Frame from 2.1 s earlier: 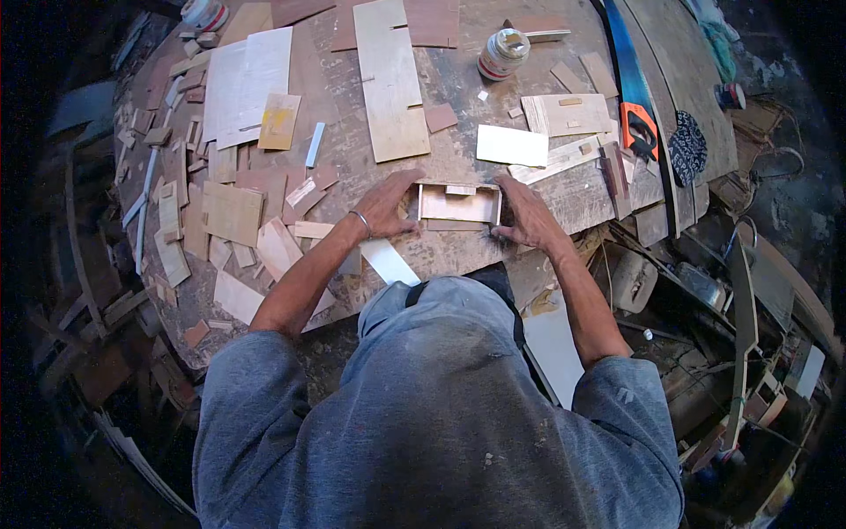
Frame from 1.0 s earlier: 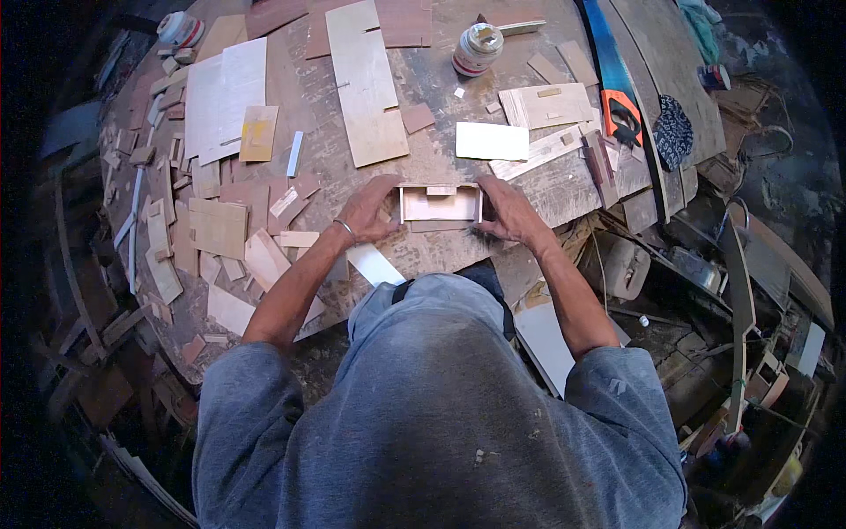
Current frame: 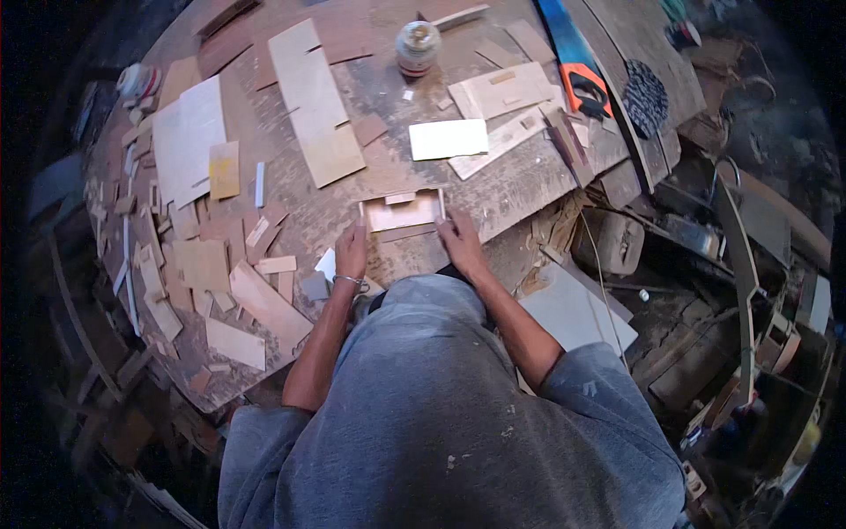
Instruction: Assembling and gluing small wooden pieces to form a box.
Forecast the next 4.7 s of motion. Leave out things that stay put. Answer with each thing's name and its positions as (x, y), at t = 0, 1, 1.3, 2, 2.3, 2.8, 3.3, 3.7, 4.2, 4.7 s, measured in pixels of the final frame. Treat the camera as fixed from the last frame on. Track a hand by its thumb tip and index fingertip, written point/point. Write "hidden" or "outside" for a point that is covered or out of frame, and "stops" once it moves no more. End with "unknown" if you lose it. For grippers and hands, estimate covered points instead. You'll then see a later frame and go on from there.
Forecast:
white rectangular panel: (448, 139) (448, 139) (448, 139) (448, 139) (448, 139) (448, 139) (448, 140) (446, 138) (393, 210) (392, 211)
left hand: (359, 222)/(365, 230) (353, 215)/(366, 223) (355, 212)/(366, 217) (358, 223)/(363, 223) (364, 228)/(369, 229) (376, 226)/(378, 229) (322, 226)/(322, 220) (330, 233)/(324, 225) (376, 246)/(353, 192) (378, 246)/(360, 191)
right hand: (441, 220)/(446, 211) (434, 213)/(443, 198) (437, 211)/(443, 198) (442, 227)/(447, 221) (444, 226)/(448, 222) (451, 224)/(455, 222) (475, 156)/(460, 120) (479, 164)/(469, 125) (432, 230)/(415, 194) (431, 230)/(415, 196)

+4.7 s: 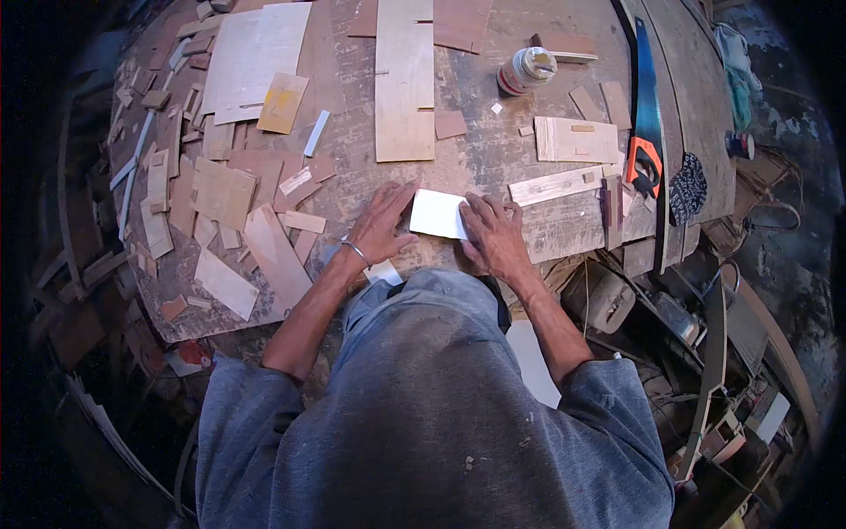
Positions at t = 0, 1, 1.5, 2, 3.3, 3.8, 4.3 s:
white rectangular panel: (443, 214) (450, 216) (454, 217) (453, 219) (456, 218) (446, 216) (476, 189)
left hand: (413, 241)/(417, 182) (399, 218)/(391, 204) (414, 222)/(409, 202) (415, 229)/(407, 206) (384, 217)/(391, 180) (424, 237)/(430, 173) (381, 229)/(357, 174)
right hand: (470, 244)/(467, 207) (490, 237)/(500, 223) (484, 241)/(495, 225) (486, 242)/(497, 227) (520, 245)/(534, 195) (465, 246)/(465, 197) (492, 225)/(499, 177)

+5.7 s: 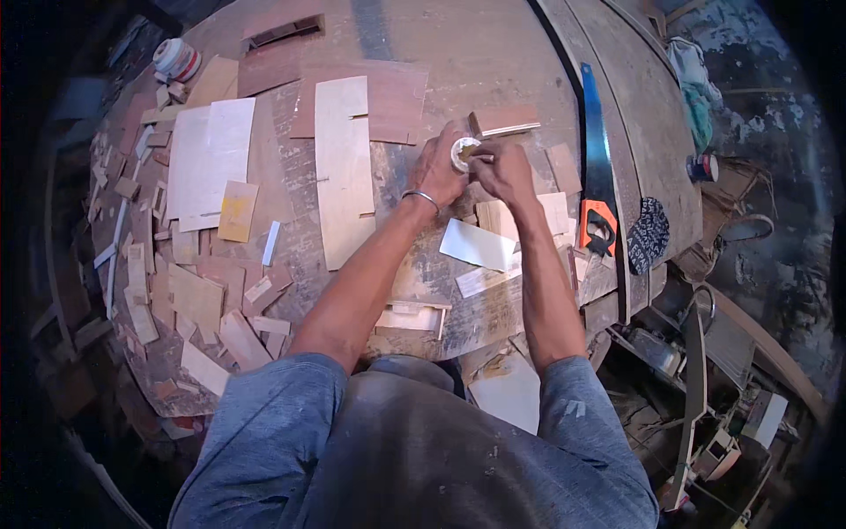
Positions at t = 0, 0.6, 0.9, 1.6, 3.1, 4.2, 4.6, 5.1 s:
wooden glue applicator stick: (473, 151) (498, 195) (444, 256) (411, 331) (324, 302) (318, 306) (330, 311) (356, 330)
left hand: (474, 170)/(458, 130) (463, 190)/(464, 189) (444, 256)/(459, 263) (403, 343)/(418, 345) (332, 311)/(340, 313) (324, 312)/(335, 316) (331, 321)/(340, 321) (358, 345)/(361, 341)
right hand: (472, 161)/(475, 154) (508, 214)/(509, 205) (460, 341)/(458, 316) (449, 351)/(432, 316) (478, 327)/(455, 301) (468, 320)/(448, 294) (458, 335)/(448, 303) (401, 348)/(363, 329)

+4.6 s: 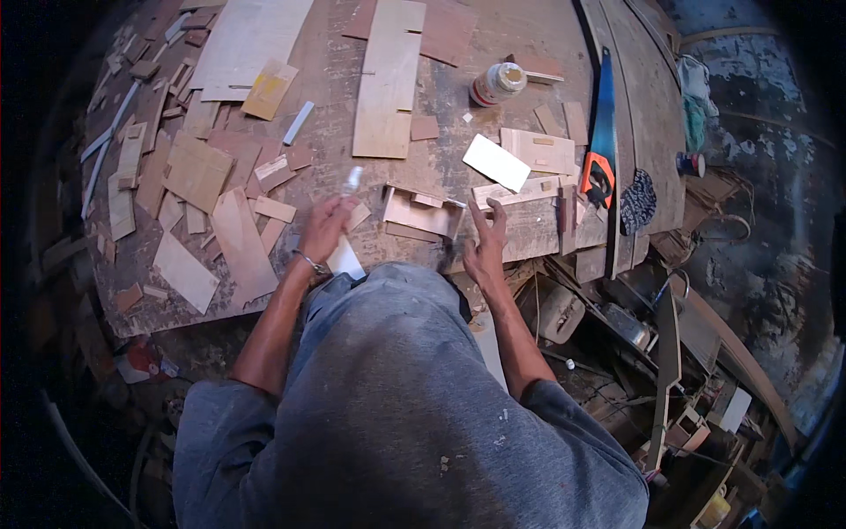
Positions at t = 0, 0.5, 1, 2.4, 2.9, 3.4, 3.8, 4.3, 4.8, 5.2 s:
wooden glue applicator stick: (346, 193) (378, 207) (342, 203) (365, 216) (344, 207) (347, 204) (351, 218) (356, 225) (349, 238) (348, 232)
left hand: (347, 202)/(353, 208) (379, 221)/(380, 222) (340, 223)/(343, 213) (363, 229)/(365, 226) (342, 227)/(346, 217) (343, 226)/(347, 217) (358, 223)/(358, 219) (357, 231)/(358, 230) (351, 225)/(368, 233) (343, 225)/(363, 234)
right hand: (470, 239)/(468, 202) (420, 234)/(392, 200) (437, 219)/(419, 187) (418, 234)/(392, 201) (451, 226)/(435, 196) (457, 225)/(450, 193) (406, 232)/(370, 195) (409, 233)/(375, 199) (411, 231)/(376, 197) (421, 231)/(393, 198)

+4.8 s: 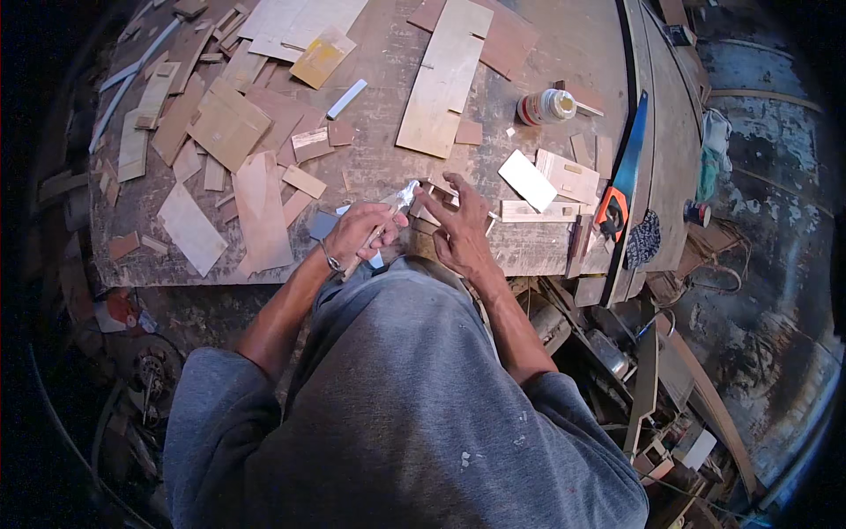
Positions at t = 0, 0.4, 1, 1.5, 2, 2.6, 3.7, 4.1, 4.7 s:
wooden glue applicator stick: (382, 226) (383, 220) (366, 214) (362, 210) (365, 209) (355, 208) (351, 215) stops
left hand: (388, 214)/(402, 225) (380, 212)/(397, 225) (360, 207)/(381, 213) (358, 202)/(378, 210) (359, 200)/(379, 208) (352, 199)/(371, 205) (349, 205)/(369, 210) (353, 208)/(373, 215) (343, 204)/(366, 213)
right hand: (446, 232)/(422, 192) (454, 234)/(436, 196) (461, 217)/(449, 189) (464, 216)/(453, 189) (462, 227)/(442, 191) (446, 239)/(430, 200) (436, 261)/(427, 212) (436, 265)/(426, 221) (427, 226)/(432, 180)

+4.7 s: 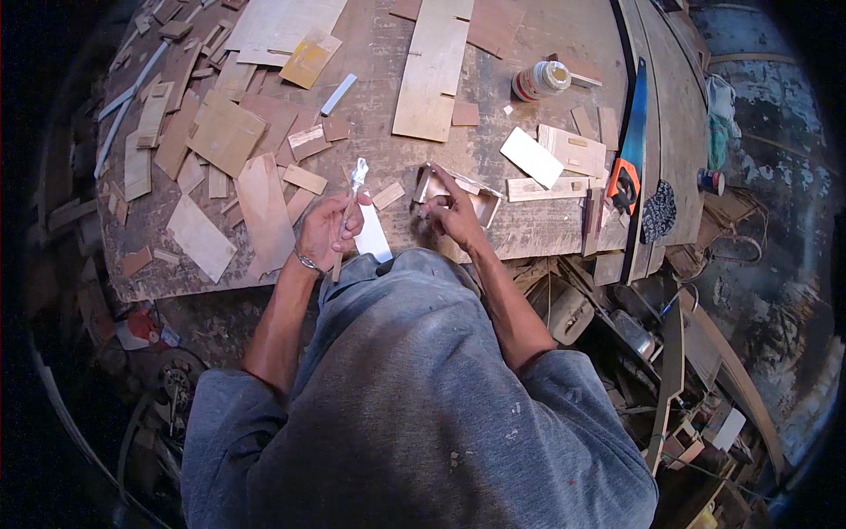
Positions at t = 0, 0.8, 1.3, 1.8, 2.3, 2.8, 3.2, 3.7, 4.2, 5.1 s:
wooden glue applicator stick: (350, 206) (347, 201) (344, 200) (345, 202) (350, 204) (357, 203) (362, 206) (390, 216) (403, 213) (384, 207)
left hand: (342, 196)/(366, 202) (342, 192)/(364, 195) (338, 191)/(362, 195) (338, 192)/(361, 196) (344, 195)/(365, 199) (351, 193)/(373, 198) (357, 195)/(379, 201) (386, 206)/(405, 214) (395, 211)/(412, 226) (379, 194)/(399, 209)
right hand: (432, 211)/(433, 165) (446, 206)/(444, 163) (451, 211)/(450, 165) (461, 209)/(461, 167) (454, 226)/(470, 182) (453, 226)/(471, 184) (459, 232)/(474, 189) (435, 224)/(432, 184) (440, 237)/(433, 199) (492, 221)/(494, 199)

